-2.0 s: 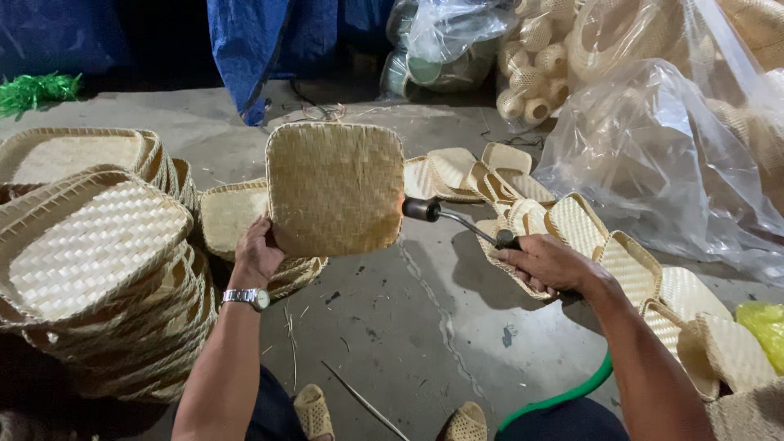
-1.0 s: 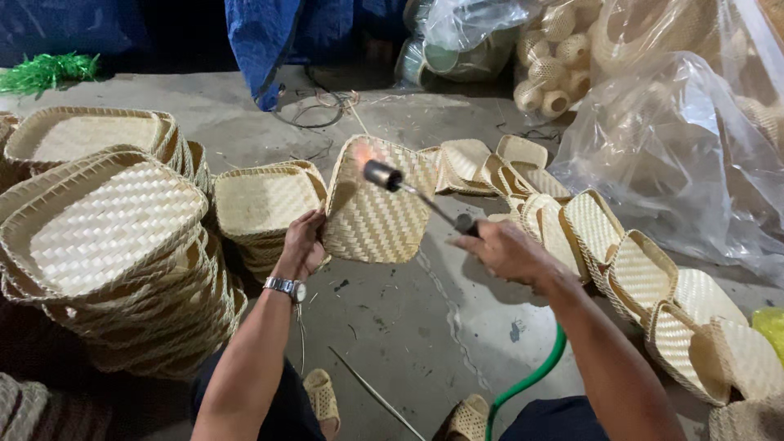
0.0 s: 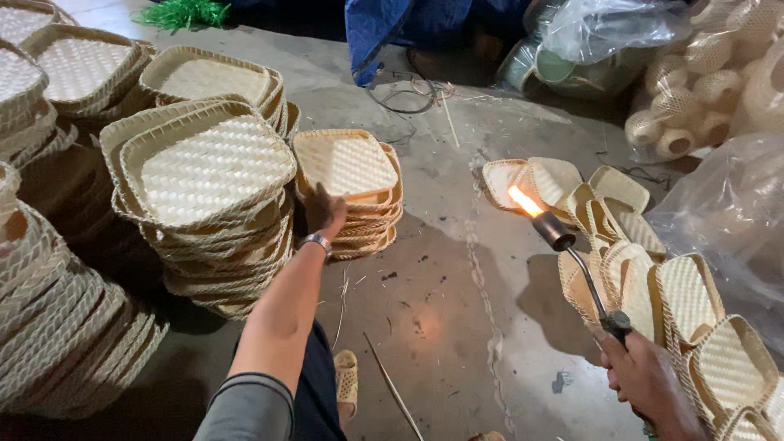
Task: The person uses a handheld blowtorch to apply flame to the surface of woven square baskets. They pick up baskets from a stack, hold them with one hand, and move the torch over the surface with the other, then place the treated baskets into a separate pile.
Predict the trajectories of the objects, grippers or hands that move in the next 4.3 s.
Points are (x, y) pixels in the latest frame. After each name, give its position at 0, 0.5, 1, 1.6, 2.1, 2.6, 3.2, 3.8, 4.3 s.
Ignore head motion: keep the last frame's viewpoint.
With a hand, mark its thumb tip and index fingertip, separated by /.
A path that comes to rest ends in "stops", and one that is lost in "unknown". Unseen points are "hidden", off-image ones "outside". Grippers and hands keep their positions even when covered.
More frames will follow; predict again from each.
blowtorch with green hose: (587, 277) (569, 279) (551, 289) (514, 281) (465, 245) (466, 239) (480, 238) (476, 227) (434, 213)
left hand: (342, 196)/(314, 180) (331, 206)/(297, 190) (501, 302)/(497, 318) (519, 308)/(524, 310) (479, 277)/(479, 275) (489, 272)/(487, 263) (482, 276)/(472, 285) (458, 265)/(453, 266) (431, 250)/(420, 257)
right hand: (603, 336)/(608, 356) (583, 340)/(590, 357) (529, 339)/(543, 320) (519, 378)/(552, 329) outside/(625, 430) outside outside outside outside

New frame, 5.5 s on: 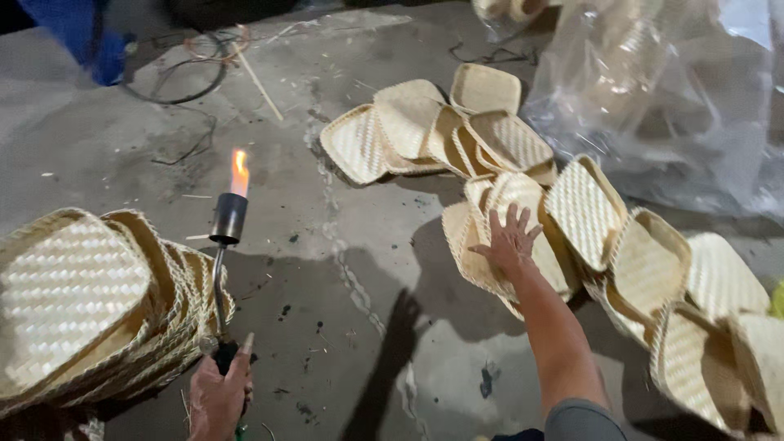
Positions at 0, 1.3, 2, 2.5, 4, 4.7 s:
blowtorch with green hose: (219, 288) (269, 239) (246, 253) (264, 269) (251, 266) (251, 279)
square woven basket: (358, 143) (358, 143) (358, 143) (375, 152) (332, 243) (332, 243)
left hand: (243, 352)/(226, 367) (284, 286)/(281, 298) (266, 305)/(261, 321) (271, 326)/(268, 328) (273, 306)/(268, 326) (272, 324)/(268, 335)
right hand: (473, 250)/(493, 210) (449, 252)/(446, 227) (381, 229)/(384, 197) (371, 216)/(370, 195) (418, 179)/(432, 199) (417, 183)/(431, 199)

